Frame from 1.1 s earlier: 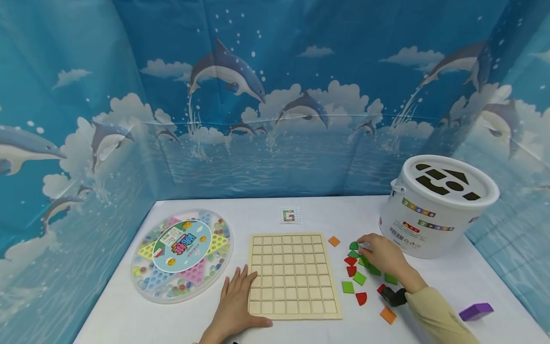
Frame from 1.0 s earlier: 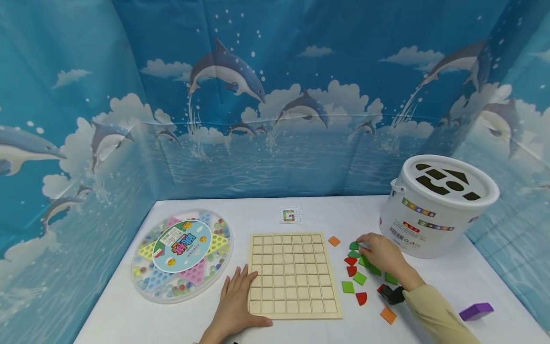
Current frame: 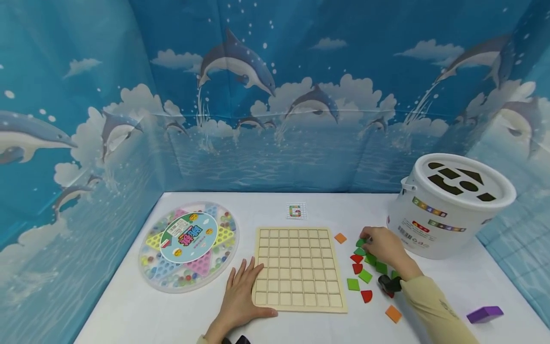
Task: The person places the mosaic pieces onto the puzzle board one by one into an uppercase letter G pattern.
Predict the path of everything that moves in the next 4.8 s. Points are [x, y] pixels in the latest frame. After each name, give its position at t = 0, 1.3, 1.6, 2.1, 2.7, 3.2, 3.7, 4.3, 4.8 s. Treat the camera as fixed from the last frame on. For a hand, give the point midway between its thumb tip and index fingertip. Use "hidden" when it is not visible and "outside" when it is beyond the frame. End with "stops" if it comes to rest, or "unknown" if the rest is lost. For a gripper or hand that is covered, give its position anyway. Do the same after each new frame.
dark green quarter-circle tile: [360, 244] [281, 239] [274, 240] stops
right hand: [368, 244] [290, 239] [283, 240] [283, 240] [283, 240] [284, 242] [297, 241] [345, 240] [374, 256]

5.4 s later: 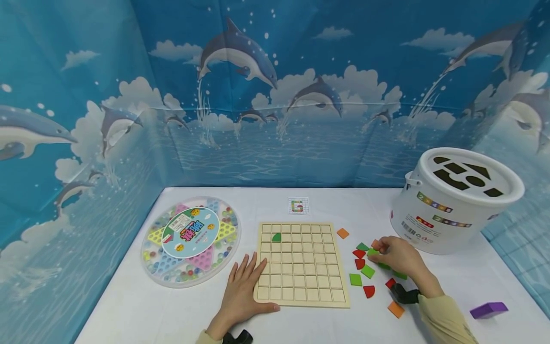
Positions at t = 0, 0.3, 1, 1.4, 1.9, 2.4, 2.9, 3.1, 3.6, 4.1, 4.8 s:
light green square tile: [373, 254] [374, 256] [374, 254] [370, 246] [341, 241] [308, 235] [288, 238] stops
right hand: [380, 257] [380, 257] [381, 254] [376, 248] [348, 242] [316, 236] [299, 236] [296, 236] [297, 236] [297, 237] [305, 236]

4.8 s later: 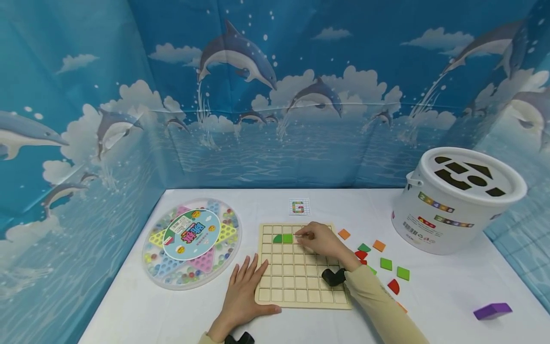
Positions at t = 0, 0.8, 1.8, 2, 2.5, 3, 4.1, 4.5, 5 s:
orange square tile: [345, 234] [343, 234] [345, 235] [346, 235] [337, 236] [306, 239] [299, 238] stops
right hand: [306, 237] [349, 229] [353, 235] [354, 237] [342, 235] [313, 239] [307, 237] stops

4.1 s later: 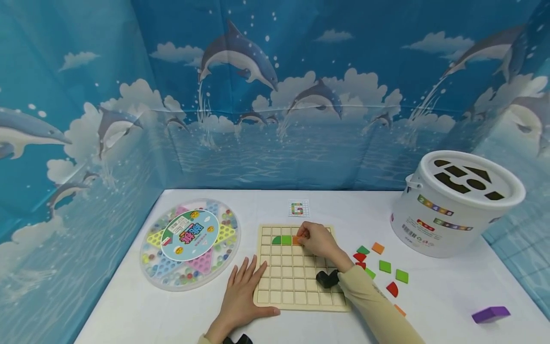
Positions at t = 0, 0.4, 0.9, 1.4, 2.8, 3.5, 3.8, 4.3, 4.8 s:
dark green quarter-circle tile: [363, 250] [363, 250] [363, 250] [363, 250] [363, 250] [359, 246] [357, 244] [354, 243] [334, 235]
right hand: [307, 239] [307, 239] [306, 241] [306, 241] [376, 252] [369, 250] [366, 246] [364, 244] [342, 235]

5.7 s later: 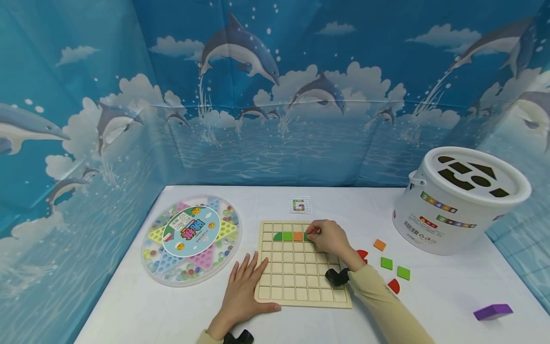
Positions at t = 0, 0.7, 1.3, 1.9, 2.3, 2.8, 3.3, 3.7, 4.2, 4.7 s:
light green square tile: [387, 263] [387, 263] [387, 263] [387, 263] [387, 263] [387, 261] [386, 262] [375, 254] [329, 250] [288, 247]
right hand: [316, 236] [316, 236] [320, 237] [366, 238] [391, 258] [393, 264] [393, 265] [379, 257] [335, 253] [297, 246]

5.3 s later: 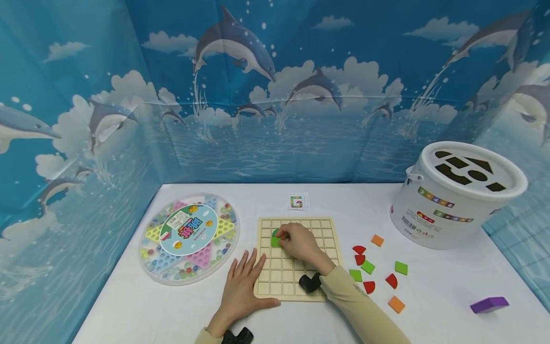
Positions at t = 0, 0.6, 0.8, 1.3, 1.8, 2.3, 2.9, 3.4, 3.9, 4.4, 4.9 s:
orange square tile: [377, 240] [377, 240] [377, 240] [377, 240] [377, 240] [377, 240] [377, 240] [376, 241] [374, 243] [360, 236] [326, 243]
right hand: [287, 240] [288, 242] [289, 244] [310, 246] [357, 239] [386, 245] [383, 249] [386, 245] [383, 246] [365, 239] [332, 245]

